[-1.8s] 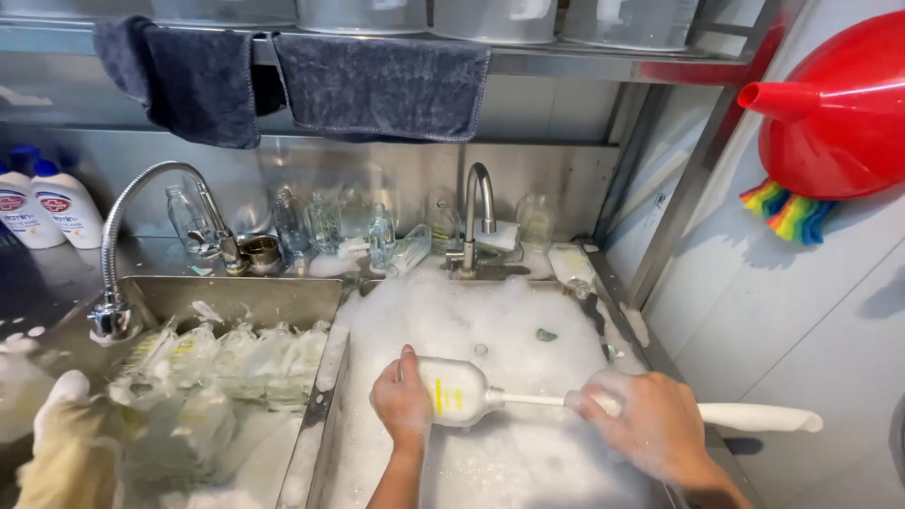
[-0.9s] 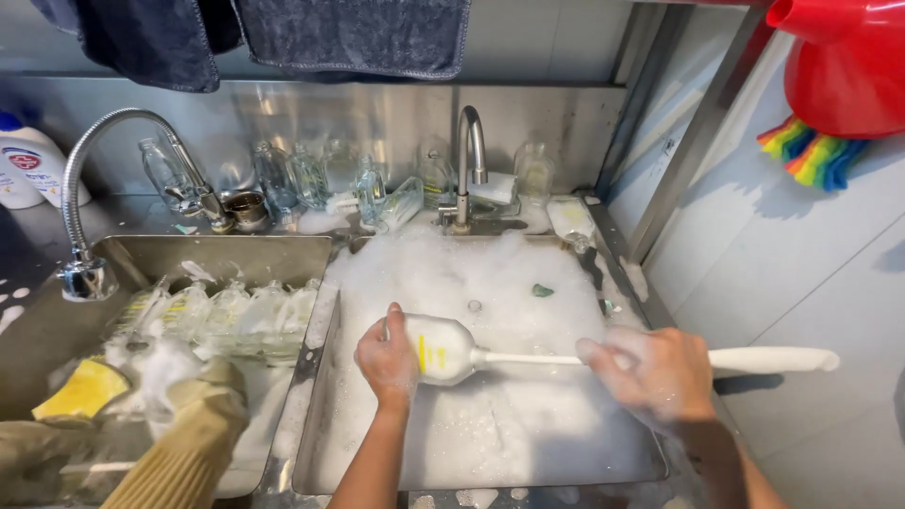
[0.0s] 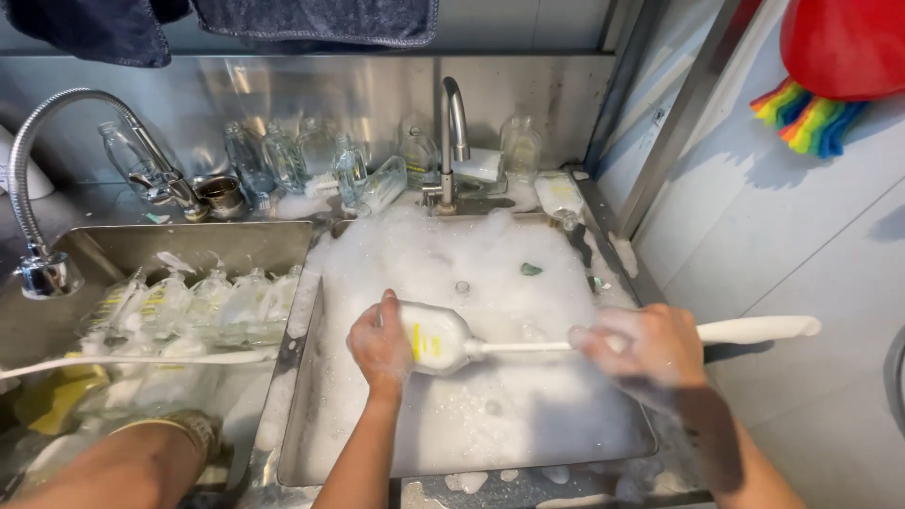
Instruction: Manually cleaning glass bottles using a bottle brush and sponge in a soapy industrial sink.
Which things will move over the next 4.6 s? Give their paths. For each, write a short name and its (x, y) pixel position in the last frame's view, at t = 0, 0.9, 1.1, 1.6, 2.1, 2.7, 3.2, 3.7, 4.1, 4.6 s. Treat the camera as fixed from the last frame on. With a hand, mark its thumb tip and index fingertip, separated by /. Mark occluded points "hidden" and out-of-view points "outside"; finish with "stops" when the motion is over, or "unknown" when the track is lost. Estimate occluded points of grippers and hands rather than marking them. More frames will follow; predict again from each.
clear glass bottle with yellow print: (431, 339) (448, 344) (471, 348) (466, 333) (462, 323) (464, 327) (460, 332) (461, 326) (445, 329) (447, 329)
long white bottle brush: (617, 341) (623, 349) (616, 353) (629, 351) (636, 339) (656, 338) (630, 346) (639, 341) (633, 342) (629, 347)
left hand: (388, 298)/(402, 316) (407, 299)/(416, 317) (428, 298)/(437, 317) (428, 303)/(433, 299) (431, 294)/(432, 294) (426, 291)/(438, 319) (421, 295)/(429, 322) (418, 296)/(429, 318) (398, 294)/(413, 317) (403, 297)/(410, 317)
right hand: (583, 339)/(600, 344) (590, 346)/(604, 354) (563, 358)/(576, 363) (578, 357)/(585, 358) (612, 322)/(620, 329) (631, 321)/(652, 339) (576, 333)/(597, 346) (592, 326)/(612, 339) (595, 325)/(620, 343) (602, 337)/(609, 353)

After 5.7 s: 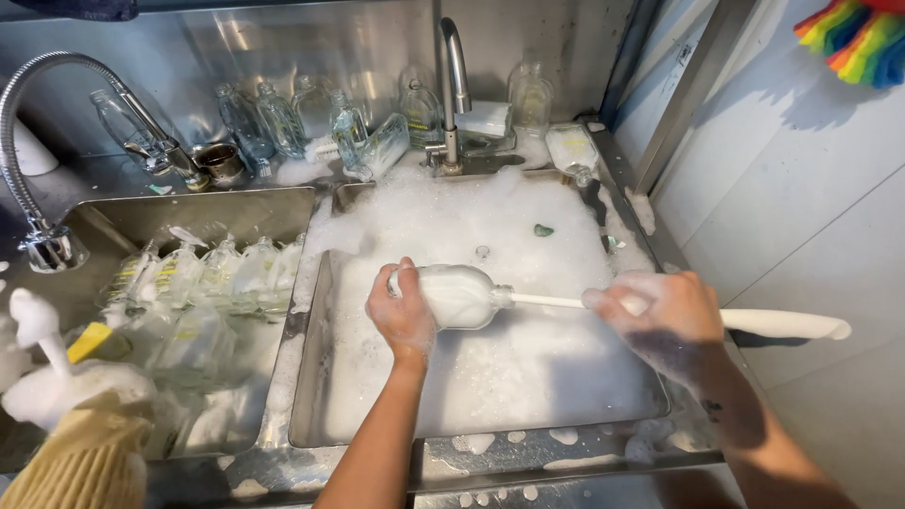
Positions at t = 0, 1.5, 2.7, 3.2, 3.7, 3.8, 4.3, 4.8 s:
long white bottle brush: (639, 307) (652, 309) (643, 310) (623, 304) (613, 314) (631, 306) (626, 315) (637, 305)
left hand: (405, 264)/(417, 284) (407, 261)/(419, 281) (422, 263)/(429, 286) (401, 260)/(418, 282) (417, 263)/(430, 286) (397, 264)/(414, 287) (424, 267)/(436, 287) (404, 265)/(418, 287)
right hand: (587, 292)/(596, 307) (608, 284)/(631, 309) (585, 291)/(604, 313) (584, 294)/(591, 302) (560, 319)/(574, 322) (598, 299)/(615, 309) (562, 314)/(588, 325) (581, 296)/(606, 312)

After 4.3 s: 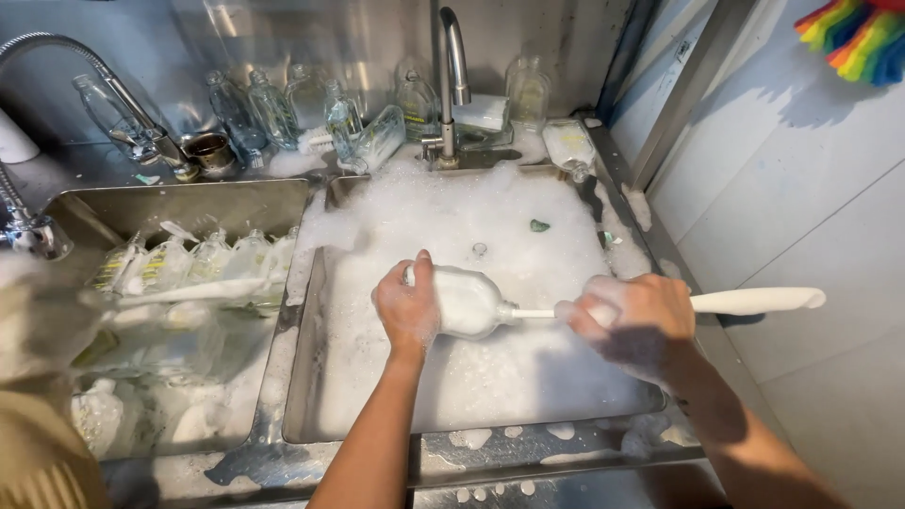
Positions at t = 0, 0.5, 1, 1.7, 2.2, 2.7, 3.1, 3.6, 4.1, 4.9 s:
clear glass bottle with yellow print: (461, 301) (444, 294) (447, 301) (449, 297) (451, 301) (459, 306) (423, 292) (449, 295) (450, 292) (443, 298)
long white bottle brush: (625, 308) (636, 298) (638, 303) (636, 299) (635, 302) (612, 311) (599, 303) (590, 315) (610, 312) (626, 305)
left hand: (422, 259)/(433, 280) (400, 257)/(415, 279) (406, 252)/(395, 296) (403, 253)/(402, 294) (411, 257)/(423, 278) (418, 260)/(429, 280) (379, 261)/(380, 257) (388, 256)/(417, 262) (394, 259)/(422, 292) (390, 263)/(415, 295)
right hand: (561, 307)/(586, 318) (580, 289)/(604, 305) (564, 299)/(589, 314) (596, 288)/(613, 306) (573, 308)/(583, 308) (545, 325)/(565, 330) (564, 301)/(583, 315) (536, 310)/(546, 314) (567, 301)/(576, 307) (578, 289)/(594, 308)

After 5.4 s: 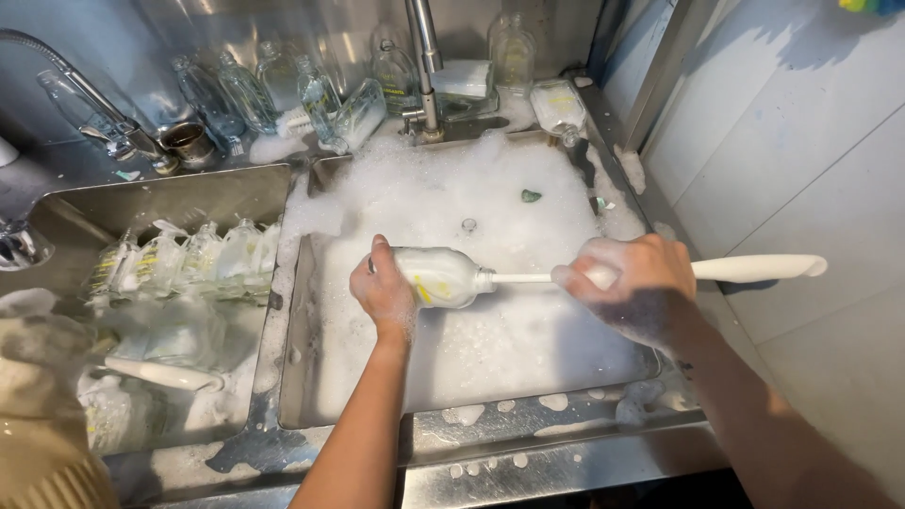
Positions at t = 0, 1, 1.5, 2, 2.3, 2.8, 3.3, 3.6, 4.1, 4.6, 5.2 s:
clear glass bottle with yellow print: (436, 277) (423, 273) (424, 270) (401, 274) (410, 274) (412, 275) (431, 290) (438, 297) (431, 266) (434, 264) (429, 286)
long white bottle brush: (619, 274) (628, 264) (608, 269) (581, 273) (593, 254) (586, 265) (590, 275) (570, 296) (570, 280) (573, 276) (582, 287)
left hand: (382, 241)/(406, 276) (366, 241)/(390, 276) (366, 240)/(394, 278) (347, 248)/(374, 274) (363, 246)/(392, 277) (360, 238)/(380, 264) (394, 238)/(395, 264) (403, 239)/(407, 242) (388, 239)/(397, 234) (396, 230)/(401, 229) (388, 240)/(394, 251)
right hand: (559, 266)/(577, 282) (595, 247)/(603, 263) (600, 252)/(604, 260) (566, 264)/(570, 270) (545, 238)/(554, 249) (548, 258)/(554, 262) (544, 301)/(558, 291) (512, 321)/(520, 318) (522, 285)/(518, 280) (527, 277)/(524, 277) (536, 307)/(535, 303)

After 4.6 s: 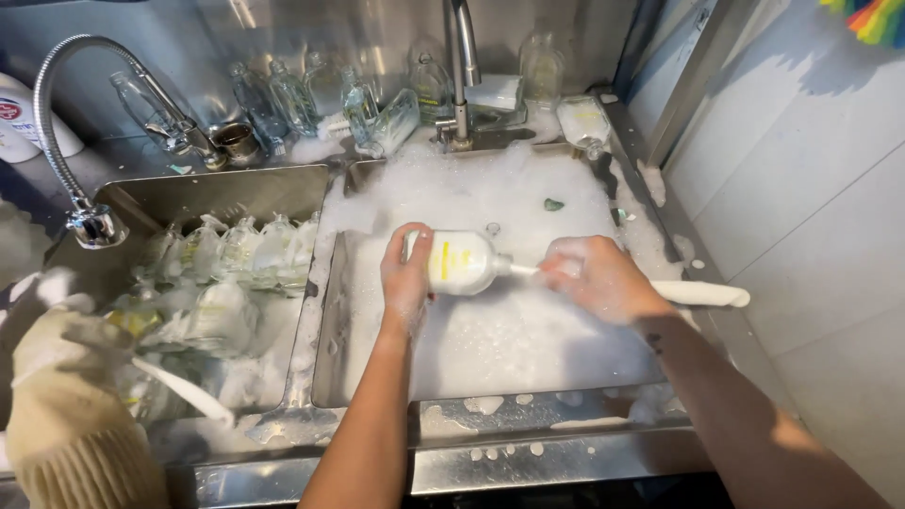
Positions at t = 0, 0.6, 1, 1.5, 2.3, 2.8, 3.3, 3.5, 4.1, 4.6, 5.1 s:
clear glass bottle with yellow print: (458, 263) (452, 285) (435, 279) (430, 283) (411, 271) (452, 279) (464, 271) (456, 266) (450, 254) (431, 239) (387, 246)
long white bottle brush: (591, 280) (599, 291) (614, 270) (605, 277) (587, 277) (602, 288) (612, 289) (631, 278) (598, 276) (561, 299) (548, 324)
left hand: (425, 229)/(429, 229) (416, 239)/(420, 250) (397, 240)/(399, 251) (389, 244)/(399, 259) (364, 239)/(376, 258) (422, 244)/(428, 258) (446, 249)/(430, 240) (431, 230)/(422, 224) (420, 227)/(402, 218) (439, 230)/(444, 224) (390, 230)/(378, 248)
right hand: (546, 278)/(544, 279) (554, 307)/(554, 304) (575, 280)/(589, 279) (560, 289)/(573, 287) (567, 271)/(569, 276) (541, 299)/(546, 304) (549, 309)/(552, 305) (588, 278)/(590, 284) (563, 284)/(557, 257) (514, 295)/(508, 294) (525, 317)/(523, 332)

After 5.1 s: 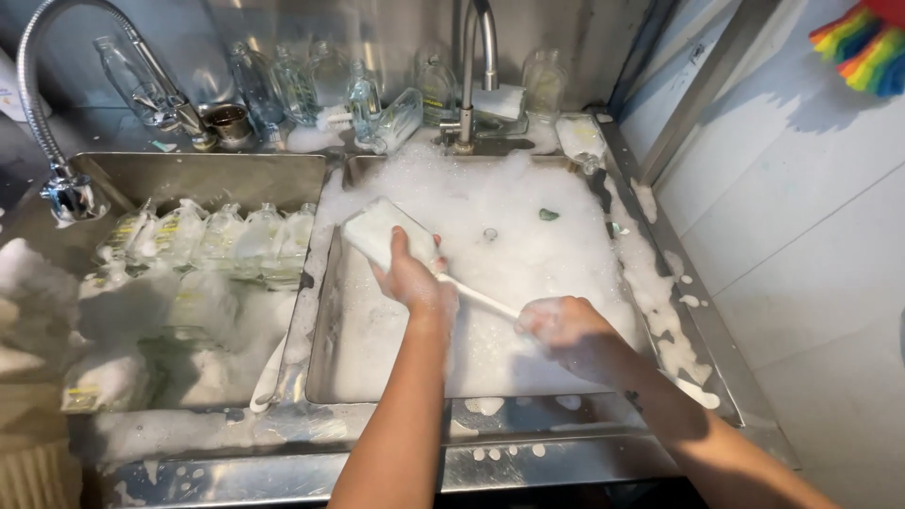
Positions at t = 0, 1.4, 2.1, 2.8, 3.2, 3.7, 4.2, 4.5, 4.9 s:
clear glass bottle with yellow print: (392, 239) (447, 223) (436, 226) (463, 242) (480, 265) (490, 254) (504, 261) (517, 258) (526, 253)
yellow sponge: hidden hidden (534, 202) (524, 242) (496, 235) (497, 206) (515, 206) (524, 206) (517, 202)
left hand: (398, 223)/(381, 241) (473, 234)/(433, 218) (459, 224)/(422, 219) (436, 215)/(435, 215) (462, 217)/(465, 214) (532, 230)/(522, 212) (555, 267)/(532, 229) (540, 239)/(513, 208) (537, 269)/(503, 204)
right hand: (523, 318)/(519, 334) (559, 254)/(557, 250) (536, 198)/(540, 196) (501, 256)/(516, 230) (477, 303)/(496, 237) (492, 229)/(498, 210) (485, 210)/(498, 211) (506, 214)/(509, 214) (492, 204)/(491, 204)

